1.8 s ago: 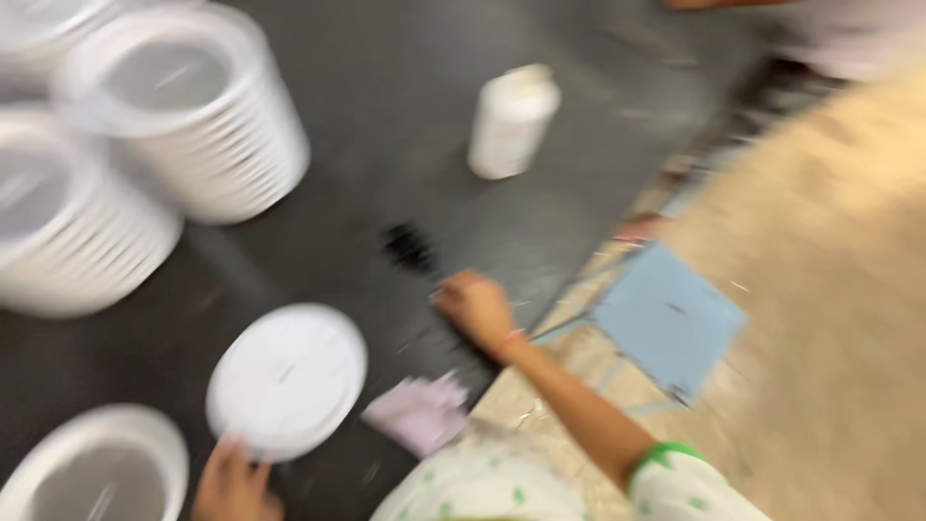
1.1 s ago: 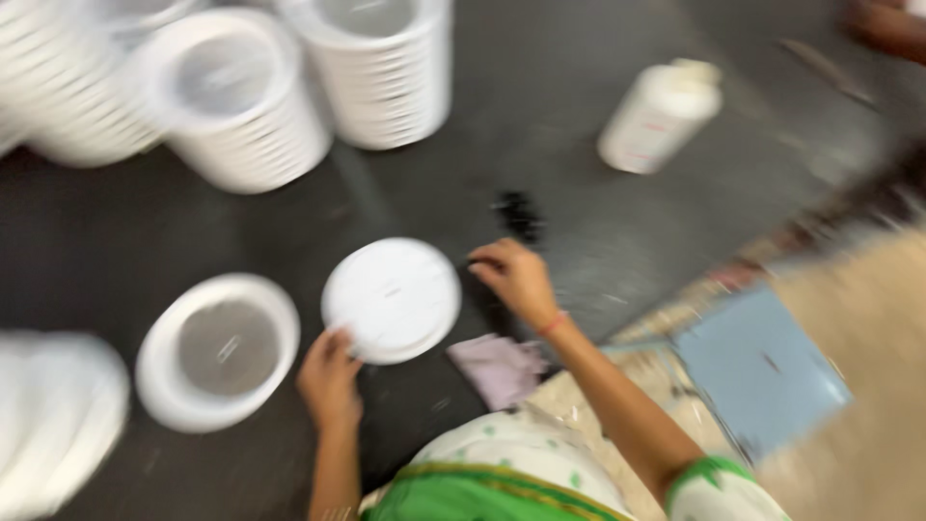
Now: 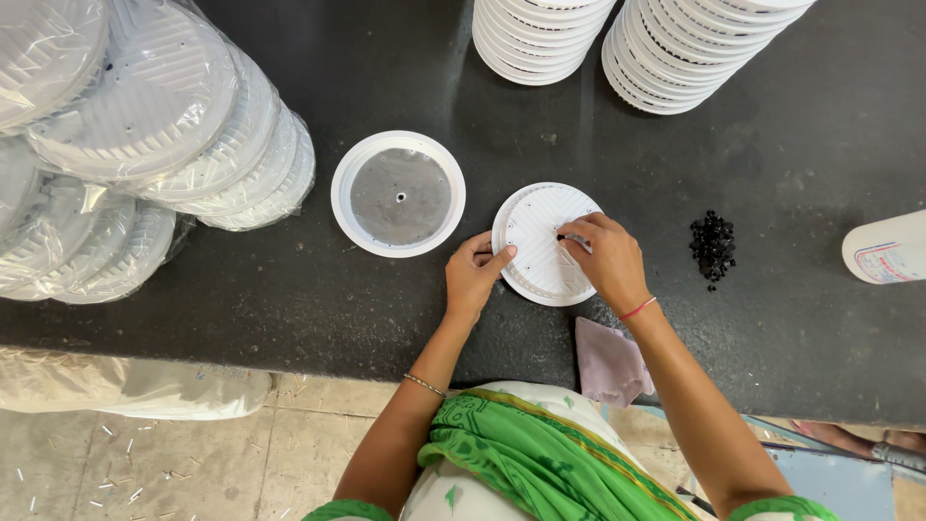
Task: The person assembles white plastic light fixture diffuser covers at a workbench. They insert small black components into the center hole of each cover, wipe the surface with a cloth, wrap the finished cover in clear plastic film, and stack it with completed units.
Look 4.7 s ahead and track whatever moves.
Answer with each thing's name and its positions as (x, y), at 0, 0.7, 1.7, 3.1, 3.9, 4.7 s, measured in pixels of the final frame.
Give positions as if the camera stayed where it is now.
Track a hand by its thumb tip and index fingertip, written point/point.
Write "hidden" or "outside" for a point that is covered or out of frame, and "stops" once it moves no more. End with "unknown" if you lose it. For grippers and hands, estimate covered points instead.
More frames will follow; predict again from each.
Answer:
white round diffuser cover: (548, 243) (552, 239) (627, 117) outside stops
white round diffuser cover: (398, 194) (398, 194) (398, 194) (398, 194) (472, 206) (548, 260)
left hand: (512, 249)/(500, 235) (512, 244)/(500, 229) (571, 188)/(577, 164) (519, 289)/(541, 270) (477, 251)/(472, 238) (502, 259)/(503, 251)
right hand: (566, 245)/(561, 233) (563, 236)/(559, 174) (672, 251)/(695, 211) (656, 295)/(658, 276) (699, 338)/(699, 325) (721, 317)/(727, 311)

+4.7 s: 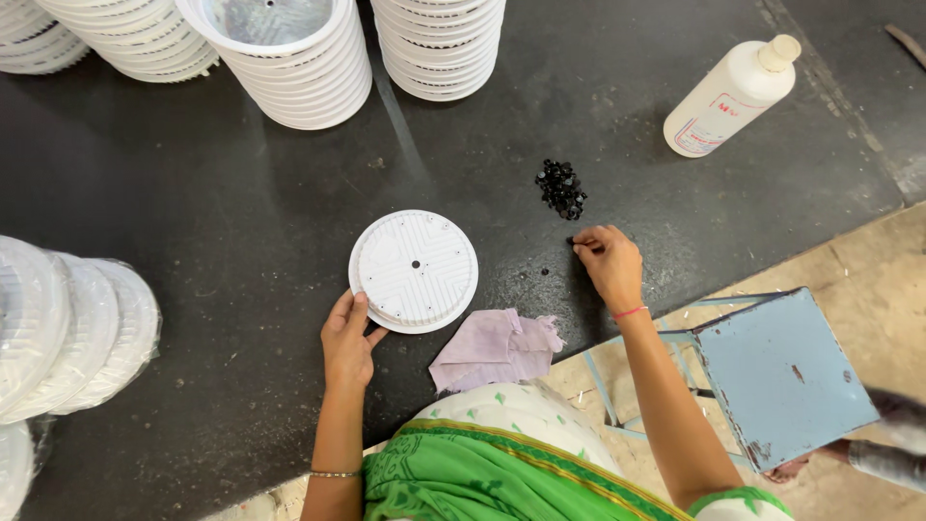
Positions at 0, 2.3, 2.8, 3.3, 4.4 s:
white round diffuser cover: (414, 271) outside outside stops
white round diffuser cover: outside outside outside outside (342, 224)
clear plastic wrapper: outside outside outside outside (349, 221)
left hand: (360, 295)/(365, 285) (245, 14)/outside outside outside (345, 205)/(334, 183)

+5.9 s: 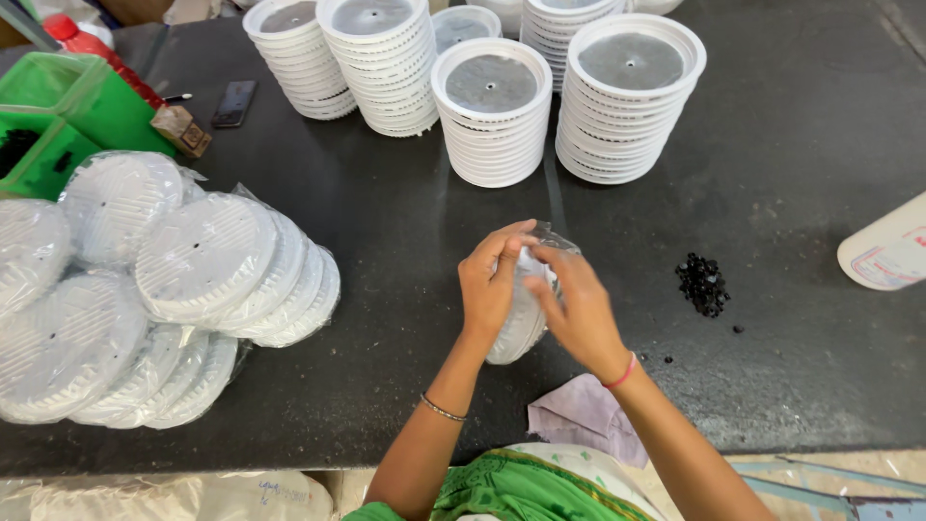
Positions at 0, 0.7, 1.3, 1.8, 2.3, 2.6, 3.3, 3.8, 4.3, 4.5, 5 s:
white round diffuser cover: (517, 304) (546, 308) (551, 303) (579, 280) (544, 288) (544, 288) (544, 288) (544, 288) (544, 288) (544, 288) (542, 275)
white round diffuser cover: hidden hidden (549, 322) (568, 293) hidden hidden hidden hidden hidden hidden hidden
clear plastic wrapper: (524, 292) (563, 305) (575, 306) (449, 317) (423, 322) (413, 327) (420, 340) (410, 337) (409, 335) (411, 331) (410, 322)
small black grommet: (738, 329) (738, 329) (738, 329) (738, 329) (738, 329) (734, 327) (541, 279) (528, 274) (525, 271) (537, 276) (565, 287)
left hand: (515, 236)/(527, 233) (600, 261)/(605, 260) (497, 259)/(496, 261) (419, 297)/(405, 278) (414, 321)/(410, 312) (415, 314)/(425, 305) (452, 303)/(448, 293) (449, 297)/(444, 294) (449, 295)/(444, 292) (450, 291)/(445, 288) (457, 281)/(450, 278)
right hand: (539, 278)/(543, 257) (608, 298)/(613, 292) (614, 299)/(610, 299) (637, 296)/(630, 297) (654, 322)/(658, 313) (739, 332)/(750, 325) (555, 287)/(552, 275) (540, 283)/(534, 272) (542, 282)/(533, 270) (549, 286)/(534, 268) (572, 281)/(538, 262)

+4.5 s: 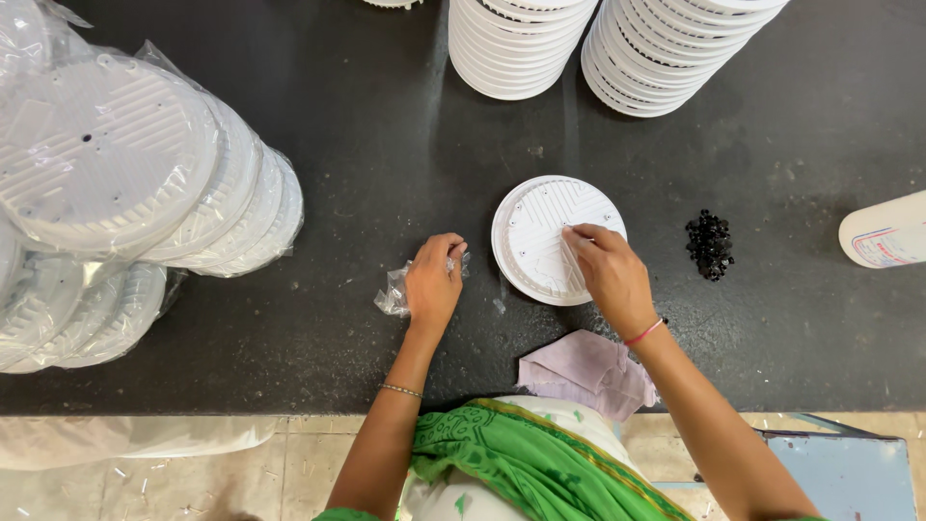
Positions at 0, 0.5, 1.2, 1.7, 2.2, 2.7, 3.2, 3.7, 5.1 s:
white round diffuser cover: (558, 239) (558, 230) (607, 268) (521, 286) (431, 279) (428, 278) (426, 286) (416, 293) outside
clear plastic wrapper: (409, 287) (409, 274) (452, 317) (420, 357) (385, 372) (383, 364) (372, 369) (364, 376) (351, 361)
small black grommet: (573, 245) (593, 255) (615, 266) hidden hidden hidden hidden hidden hidden
left hand: (461, 246)/(455, 242) (468, 233)/(461, 228) (505, 307)/(539, 281) (405, 289)/(442, 298) (377, 313)/(383, 297) (358, 306)/(378, 290) (353, 311)/(374, 297) (347, 320)/(369, 303) (315, 305)/(355, 287)
right hand: (580, 255)/(567, 232) (604, 250)/(569, 223) (683, 270)/(668, 257) (603, 318)/(590, 298) (540, 344)/(527, 327) (584, 348)/(573, 337) (540, 371)/(527, 361) (501, 355)/(489, 348) (534, 4)/outside

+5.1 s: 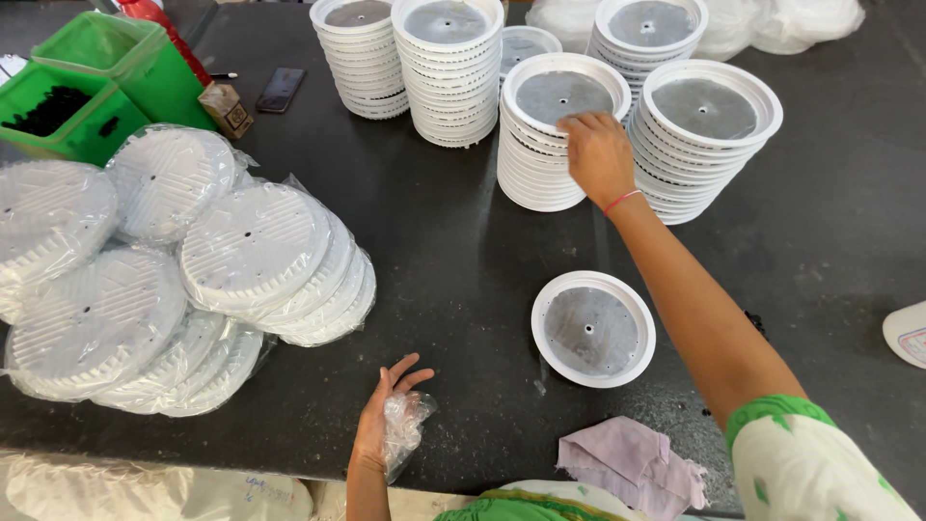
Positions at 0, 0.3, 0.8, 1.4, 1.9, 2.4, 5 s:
white round diffuser cover: (592, 329) (592, 329) (604, 331) (603, 336) (575, 361) (564, 361) (552, 353)
clear plastic wrapper: (405, 426) (419, 424) (469, 420) (461, 435) (480, 442) (481, 432) (451, 385)
pale pink cloth: (631, 463) (631, 463) (631, 463) (631, 463) (631, 463) (716, 465) hidden
left hand: (381, 368)/(414, 357) (405, 368)/(423, 358) (490, 371)/(487, 365) (515, 385)/(510, 379) (528, 386)/(508, 365) (512, 383)/(499, 360) (505, 330)/(498, 301)
right hand: (570, 140)/(562, 124) (557, 289)/(544, 274) (605, 405)/(597, 381) (585, 400)/(580, 380) (682, 424)/(677, 410) (742, 451)/(741, 443) unknown

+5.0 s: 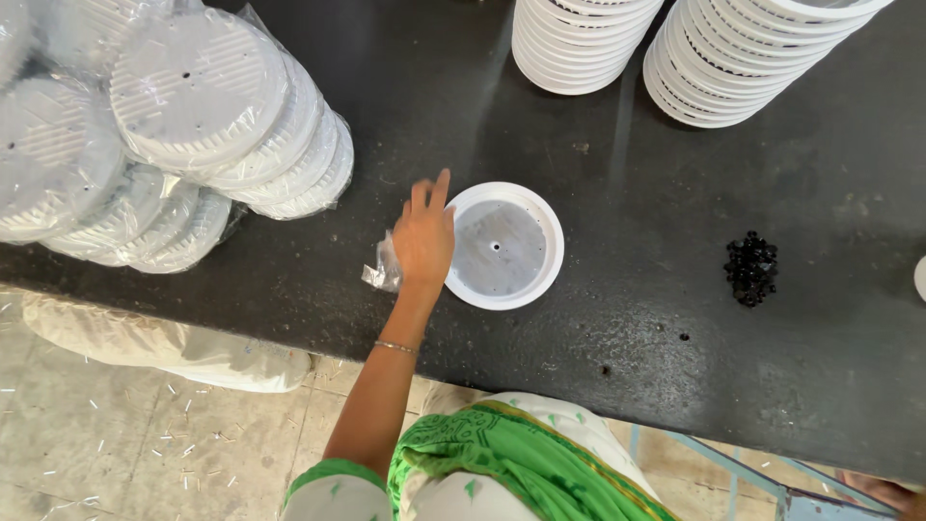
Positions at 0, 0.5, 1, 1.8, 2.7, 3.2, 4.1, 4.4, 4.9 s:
white round diffuser cover: (499, 246) (492, 234) (488, 230) (481, 231) (483, 236) (467, 242) (465, 249) (466, 250) (475, 252)
clear plastic wrapper: (385, 265) (437, 287) (435, 287) (427, 291) (437, 290) (311, 333) (264, 316) (276, 325) (251, 352)
pale pink cloth: hidden (548, 260) (547, 227) (520, 267) (458, 172) (421, 300) (476, 341) (414, 306) (487, 198)
left hand: (452, 216)/(446, 183) (515, 249)/(513, 223) (505, 239)/(504, 216) (486, 248)/(488, 217) (493, 247)/(494, 231) (396, 314)/(402, 297) (336, 263)/(338, 252) (349, 273)/(351, 262) (324, 288)/(327, 280)

